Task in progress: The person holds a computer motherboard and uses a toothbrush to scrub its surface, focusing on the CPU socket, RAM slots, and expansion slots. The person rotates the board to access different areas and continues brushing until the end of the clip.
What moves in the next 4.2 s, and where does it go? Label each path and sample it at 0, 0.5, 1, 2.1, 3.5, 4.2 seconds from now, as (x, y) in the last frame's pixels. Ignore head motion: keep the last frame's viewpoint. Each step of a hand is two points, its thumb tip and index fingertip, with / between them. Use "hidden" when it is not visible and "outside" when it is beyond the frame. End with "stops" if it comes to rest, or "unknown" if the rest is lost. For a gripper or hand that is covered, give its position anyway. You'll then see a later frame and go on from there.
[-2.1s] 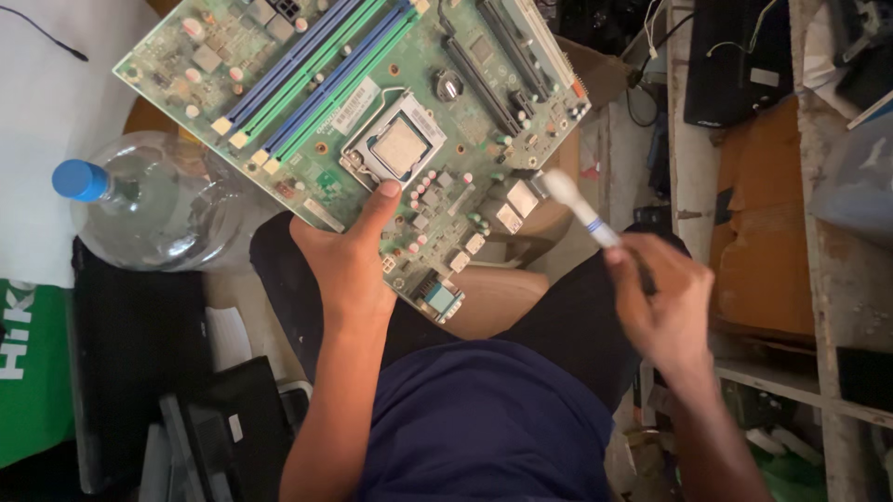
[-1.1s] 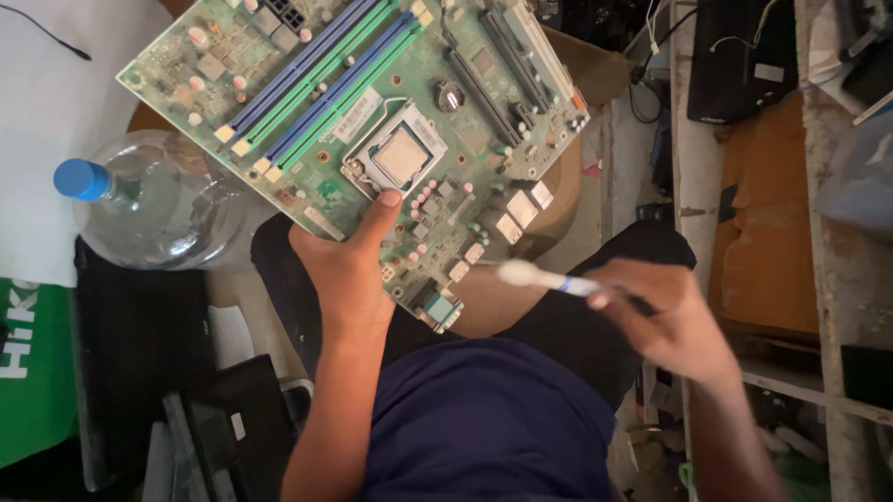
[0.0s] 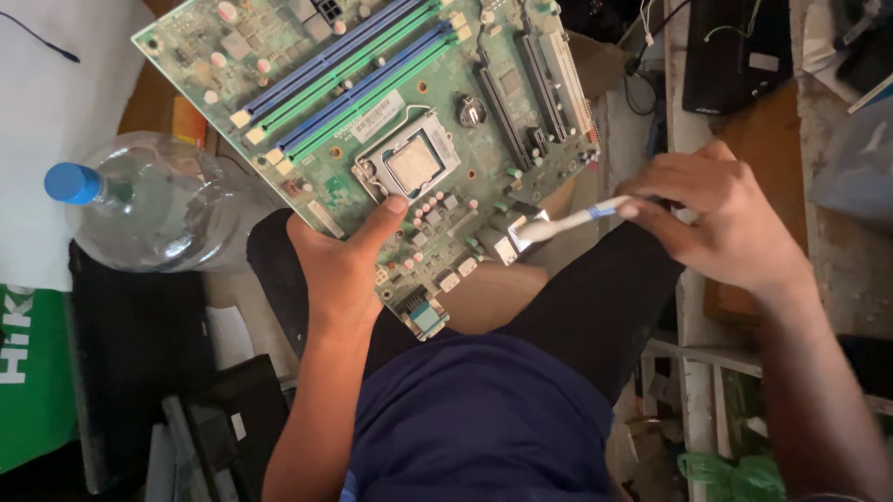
green computer motherboard: (413, 77) (407, 81) (366, 74) (383, 76) (374, 93) (374, 93)
white and blue toothbrush: (596, 212) (586, 235) (555, 263) (550, 248) (827, 259) (880, 285)
left hand: (400, 203)/(377, 174) (398, 204)/(366, 172) (372, 206)/(336, 178) (385, 210)/(345, 176) (372, 207)/(334, 173) (371, 206)/(332, 169)
right hand: (622, 209)/(632, 202) (607, 239)/(611, 236) (569, 270)/(573, 274) (569, 263)/(571, 262) outside/(839, 287) outside/(881, 281)

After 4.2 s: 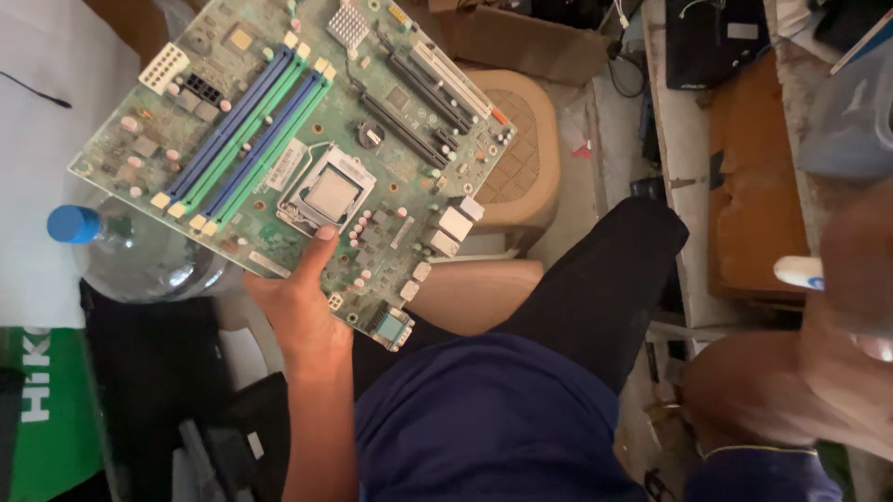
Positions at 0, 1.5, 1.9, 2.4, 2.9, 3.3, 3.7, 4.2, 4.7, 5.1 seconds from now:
green computer motherboard: (322, 117) (311, 116) (312, 118) (311, 113) (316, 119) (316, 136) (321, 142) (315, 152) (313, 157) (307, 161)
white and blue toothbrush: (809, 275) (846, 265) (836, 271) (837, 268) (885, 235) (835, 240) (804, 175) (523, 258) (599, 233) (546, 276)
left hand: (333, 230)/(292, 197) (321, 232)/(279, 199) (322, 230)/(279, 200) (322, 226)/(276, 193) (325, 230)/(263, 186) (318, 246)/(277, 206) (320, 255)/(288, 218) (315, 262)/(281, 223) (314, 265)/(278, 223) (311, 268)/(275, 228)
right hand: outside/(815, 268) outside/(788, 254) outside/(783, 248) outside/(807, 246) outside/(836, 230) outside/(779, 222) outside/(704, 182) (532, 270)/(528, 262) (592, 237)/(592, 227) (547, 288)/(536, 267)

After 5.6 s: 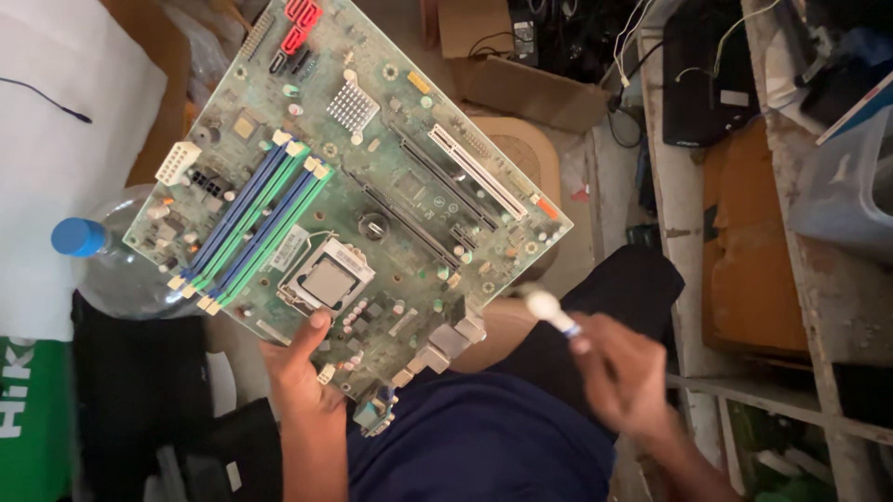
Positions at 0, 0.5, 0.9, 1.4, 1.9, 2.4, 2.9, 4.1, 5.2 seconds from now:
green computer motherboard: (328, 212) (323, 217) (330, 217) (331, 219) (338, 220) (338, 220) (349, 221) (316, 216) (339, 210)
white and blue toothbrush: (573, 330) (575, 333) (568, 330) (569, 322) (578, 312) (587, 301) (591, 292) (557, 329) (554, 297)
left hand: (323, 318)/(302, 274) (316, 326)/(297, 277) (319, 325)/(290, 277) (324, 334)/(280, 280) (330, 332)/(288, 283) (332, 331)/(290, 282) (336, 334)/(293, 280) (322, 329)/(289, 276) (333, 324)/(289, 276)
right hand: (582, 329)/(571, 321) (586, 334)/(572, 317) (578, 333)/(564, 316) (582, 327)/(568, 308) (588, 324)/(572, 304) (598, 313)/(577, 299) (599, 296)/(582, 282) (567, 331)/(555, 331) (559, 305)/(558, 297)

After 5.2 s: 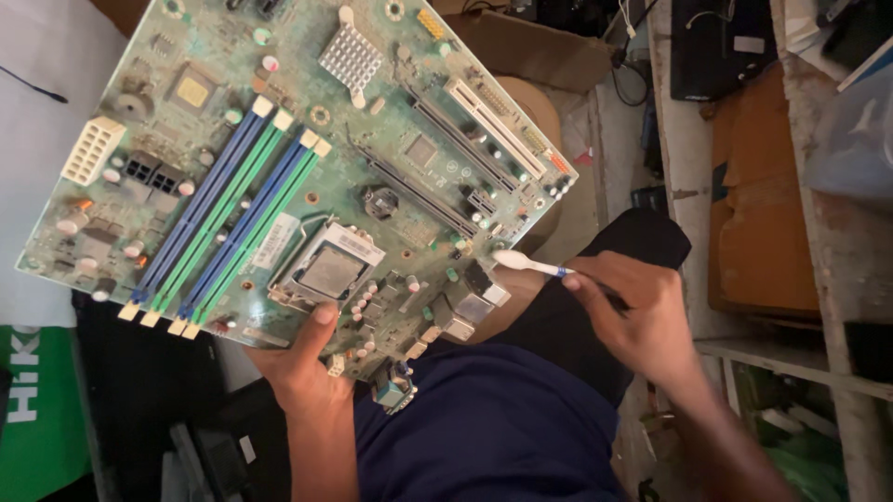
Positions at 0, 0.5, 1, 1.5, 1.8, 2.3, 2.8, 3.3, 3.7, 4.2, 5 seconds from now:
green computer motherboard: (326, 188) (341, 191) (340, 186) (341, 184) (336, 185) (325, 189) (315, 190) (280, 194) (278, 197) (287, 199) (268, 199)
white and blue toothbrush: (562, 272) (564, 280) (582, 253) (584, 261) (588, 260) (585, 256) (551, 279) (542, 280) (535, 277) stops
left hand: (329, 312)/(277, 262) (342, 312)/(286, 260) (340, 310)/(286, 262) (340, 305)/(295, 258) (336, 307)/(302, 259) (333, 312)/(293, 265) (328, 315)/(281, 265) (309, 321)/(273, 270) (310, 323)/(270, 272) (316, 326)/(265, 278) (304, 321)/(264, 273)
right hand: (569, 281)/(567, 272) (574, 281)/(573, 274) (592, 256)/(592, 250) (593, 261)/(591, 254) (593, 259)/(593, 258) (591, 255)/(590, 257) (560, 278)/(564, 279) (548, 281)/(545, 277) (543, 282)/(541, 275) stops

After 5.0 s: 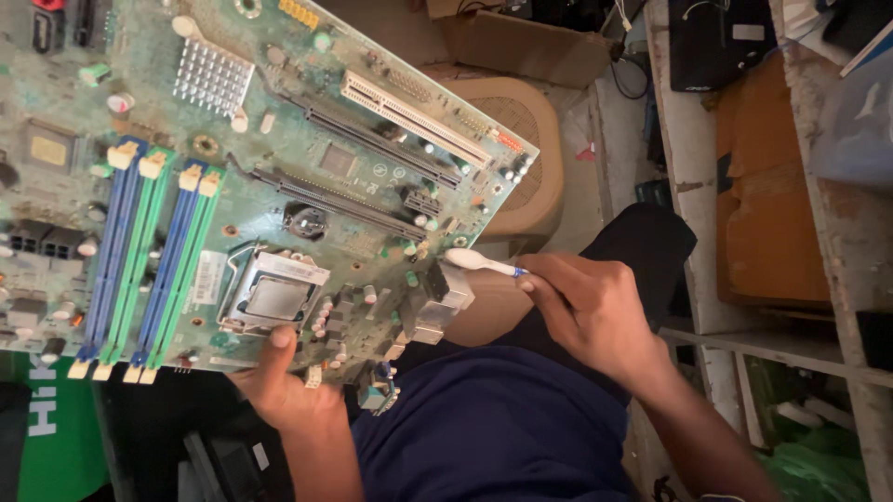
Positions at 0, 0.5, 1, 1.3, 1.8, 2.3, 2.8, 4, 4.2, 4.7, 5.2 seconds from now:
green computer motherboard: (246, 209) (249, 207) (258, 201) (266, 201) (274, 203) (265, 201) (264, 206) (293, 199) (285, 200) (300, 207) (297, 205)
white and blue toothbrush: (519, 272) (540, 261) (571, 238) (570, 241) (560, 247) (542, 279) (577, 247) (594, 218) (576, 239) (581, 229) (585, 241)
left hand: (287, 330)/(247, 283) (290, 333)/(248, 286) (292, 331)/(251, 284) (298, 331)/(252, 284) (301, 330)/(264, 283) (296, 327)/(264, 279) (296, 334)/(265, 281) (308, 327)/(266, 278) (307, 327)/(269, 278) (320, 333)/(254, 292) (316, 337)/(257, 298)
right hand: (527, 277)/(526, 266) (547, 262)/(551, 258) (568, 249)/(566, 242) (565, 251)/(565, 244) (560, 256)/(564, 250) (558, 271)/(561, 259) (585, 244)/(587, 237) (591, 224)/(592, 220) (585, 237)/(586, 233) (585, 235)/(598, 229) (592, 239)/(596, 235)

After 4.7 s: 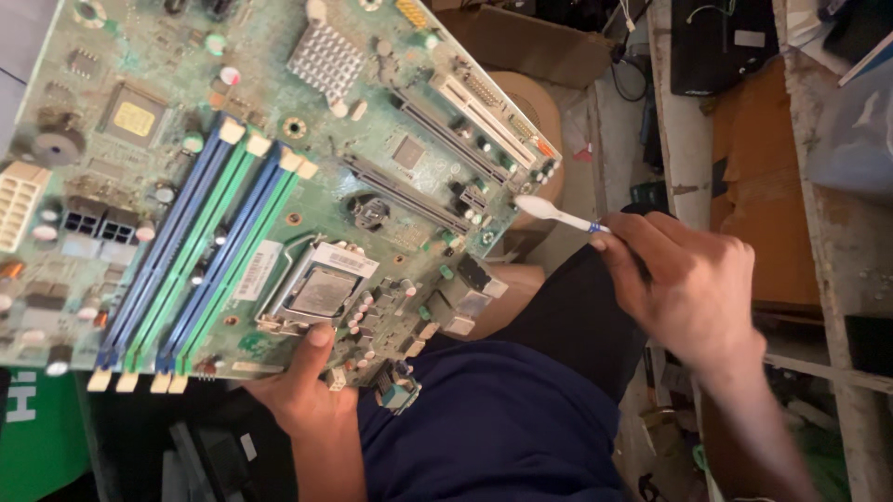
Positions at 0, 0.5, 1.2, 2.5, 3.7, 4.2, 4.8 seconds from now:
green computer motherboard: (308, 197) (305, 195) (314, 192) (287, 186) (281, 194) (299, 197) (302, 197)
white and blue toothbrush: (594, 229) (597, 240) (604, 230) (611, 232) (636, 232) (624, 227) (627, 213)
left hand: (327, 326)/(259, 283) (323, 330)/(262, 289) (325, 333)/(265, 282) (284, 326)/(255, 277) (285, 330)/(257, 272) (296, 331)/(254, 278) (296, 331)/(245, 283)
right hand: (599, 235)/(612, 229) (605, 239)/(609, 235) (608, 235)/(604, 234) (615, 233)/(607, 237) (630, 228)/(629, 229) (625, 226)/(624, 229) (633, 217)/(631, 219)

